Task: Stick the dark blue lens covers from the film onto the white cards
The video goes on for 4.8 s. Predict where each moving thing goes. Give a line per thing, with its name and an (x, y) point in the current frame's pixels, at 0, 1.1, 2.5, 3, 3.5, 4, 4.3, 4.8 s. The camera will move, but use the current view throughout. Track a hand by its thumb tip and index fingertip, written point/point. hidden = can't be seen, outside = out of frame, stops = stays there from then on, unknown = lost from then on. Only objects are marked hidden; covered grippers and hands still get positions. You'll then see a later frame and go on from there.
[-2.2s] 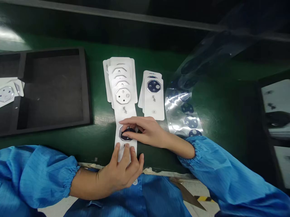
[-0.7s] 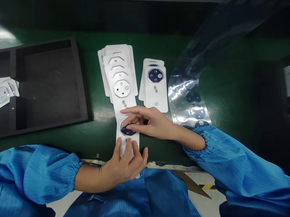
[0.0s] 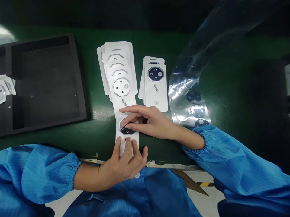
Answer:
white card: (128, 141) (128, 142) (126, 139) (126, 137) (125, 136) (157, 92) (153, 95) (153, 95)
dark blue lens cover: (128, 126) (128, 127) (127, 126) (127, 126) (126, 125) (157, 73) (150, 76) (150, 76)
clear film strip with lens covers: (187, 81) (187, 81) (187, 81) (187, 81) (187, 81) (187, 81) (267, 8) (264, 13)
left hand: (136, 153)/(146, 148) (136, 152)/(147, 148) (144, 175)/(148, 148) (137, 162)/(148, 147) (136, 158)/(146, 149) (152, 177)/(160, 159) (158, 160)/(164, 140) (183, 131)/(190, 111)
right hand: (127, 127)/(117, 112) (127, 126)/(117, 112) (127, 126)/(118, 114) (122, 126)/(124, 110) (120, 136)/(131, 118) (169, 61)/(172, 50) (241, 71)/(227, 59) (192, 97)/(193, 88)

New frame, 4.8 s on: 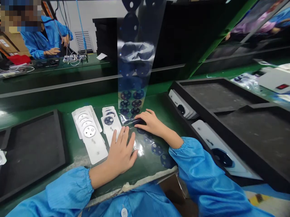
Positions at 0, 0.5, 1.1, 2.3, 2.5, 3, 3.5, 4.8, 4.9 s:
dark blue lens cover: hidden (134, 128) (124, 139) (91, 132) (91, 131) (92, 131) stops
clear film strip with lens covers: (133, 93) (133, 93) (122, 101) stops
left hand: (137, 149)/(134, 134) (137, 151)/(133, 134) (126, 141)/(127, 141) (100, 152)/(101, 147) (101, 152)/(102, 147) (102, 151)/(103, 147) (102, 152)/(103, 147) (98, 146)/(101, 141) (98, 146)/(101, 141)
right hand: (135, 125)/(134, 120) (136, 128)/(135, 128) (134, 134)/(125, 138) (92, 128)/(92, 129) (92, 127)/(92, 129) (92, 127)/(92, 129) (93, 127)/(92, 128) (94, 128)/(95, 130) (93, 128)/(96, 124)

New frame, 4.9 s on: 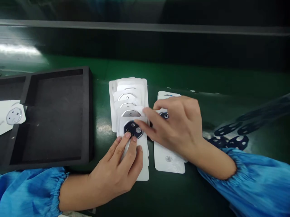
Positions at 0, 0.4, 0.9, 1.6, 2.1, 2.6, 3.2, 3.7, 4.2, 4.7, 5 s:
white card: (134, 146) (135, 150) (135, 150) (134, 148) (182, 156) (167, 141) stops
dark blue lens cover: (133, 129) (134, 129) (134, 128) (134, 128) (184, 117) (165, 117) stops
dark blue lens cover: hidden hidden hidden hidden hidden hidden hidden hidden outside hidden (139, 143)
clear film strip with lens covers: (249, 121) (249, 121) (249, 121) (249, 121) (249, 121) (249, 121) outside outside outside (227, 131) (227, 131)
left hand: (135, 158)/(141, 149) (135, 166)/(142, 155) (134, 168)/(142, 156) (133, 168)/(140, 157) (144, 201)/(161, 199) outside/(180, 195) outside outside/(232, 209) outside/(247, 211) outside/(213, 200) outside/(151, 200)
right hand: (137, 123)/(142, 117) (130, 123)/(139, 120) (131, 130)/(132, 120) (133, 135)/(133, 122) (203, 107)/(184, 105) unknown

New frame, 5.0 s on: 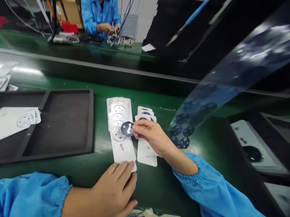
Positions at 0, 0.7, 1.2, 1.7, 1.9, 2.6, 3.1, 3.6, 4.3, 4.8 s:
white card: (122, 148) (122, 148) (122, 148) (122, 148) (122, 148) (122, 148) (124, 155) (146, 135) (149, 133) (149, 133)
dark blue lens cover: (128, 129) (123, 143) (123, 142) (122, 142) (122, 142) (123, 143) (123, 144) (149, 120) (145, 122) (145, 122)
clear film strip with lens covers: (204, 99) (204, 99) (204, 99) (204, 99) (204, 99) (204, 99) (204, 99) (204, 99) (203, 102) (227, 116)
left hand: (137, 200)/(138, 175) (132, 188)/(130, 165) (126, 173)/(129, 162) (126, 172)/(129, 161) (126, 171)/(129, 161) (126, 171)/(128, 161) (124, 172)/(129, 164) (129, 184)/(137, 174) (131, 185)/(137, 171) (127, 182)/(136, 169)
right hand: (132, 129)/(133, 129) (123, 139)/(124, 137) (123, 139)/(122, 137) (123, 140)/(122, 138) (123, 139)/(121, 137) (123, 143)/(124, 137) (121, 137)/(130, 133) (148, 115)/(152, 107) (218, 187)/(206, 167) (198, 190)/(196, 180)

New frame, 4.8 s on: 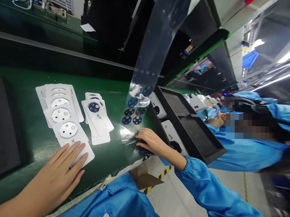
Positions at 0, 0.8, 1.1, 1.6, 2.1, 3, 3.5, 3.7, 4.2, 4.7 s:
white card: (74, 143) (74, 143) (77, 150) (80, 149) (80, 149) (83, 150) (82, 150) (83, 148) (103, 120) (106, 113)
white card: hidden hidden (66, 124) (66, 124) (66, 124) (66, 124) (66, 124) (66, 124) (66, 124) (74, 132)
dark blue lens cover: hidden hidden (69, 132) (73, 134) (74, 135) (76, 135) (76, 135) (77, 134) (94, 107) (99, 104)
clear film strip with lens covers: (141, 90) (118, 91) stops
left hand: (84, 171)/(91, 155) (84, 174)/(88, 160) (83, 171)/(84, 154) (85, 171)/(87, 153) (85, 170)/(87, 153) (85, 171)/(86, 155) (84, 171)/(85, 156) (84, 170)/(85, 154) (85, 169)/(85, 147) (85, 173)/(88, 147)
right hand: (137, 144)/(135, 138) (111, 148)/(121, 149) (68, 128)/(75, 128) (71, 130)/(72, 128) (73, 129)/(74, 130) (74, 137)/(76, 121) (71, 138)/(80, 131) (71, 137)/(81, 124) (93, 101)/(95, 97) unknown

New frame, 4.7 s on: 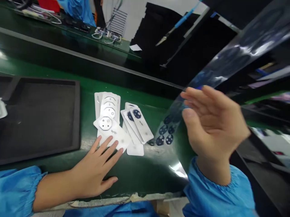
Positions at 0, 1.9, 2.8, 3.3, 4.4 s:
white card: (113, 134) (117, 168) (114, 162) stops
left hand: (116, 176)/(123, 152) (115, 185)/(122, 171) (116, 182)/(120, 170) stops

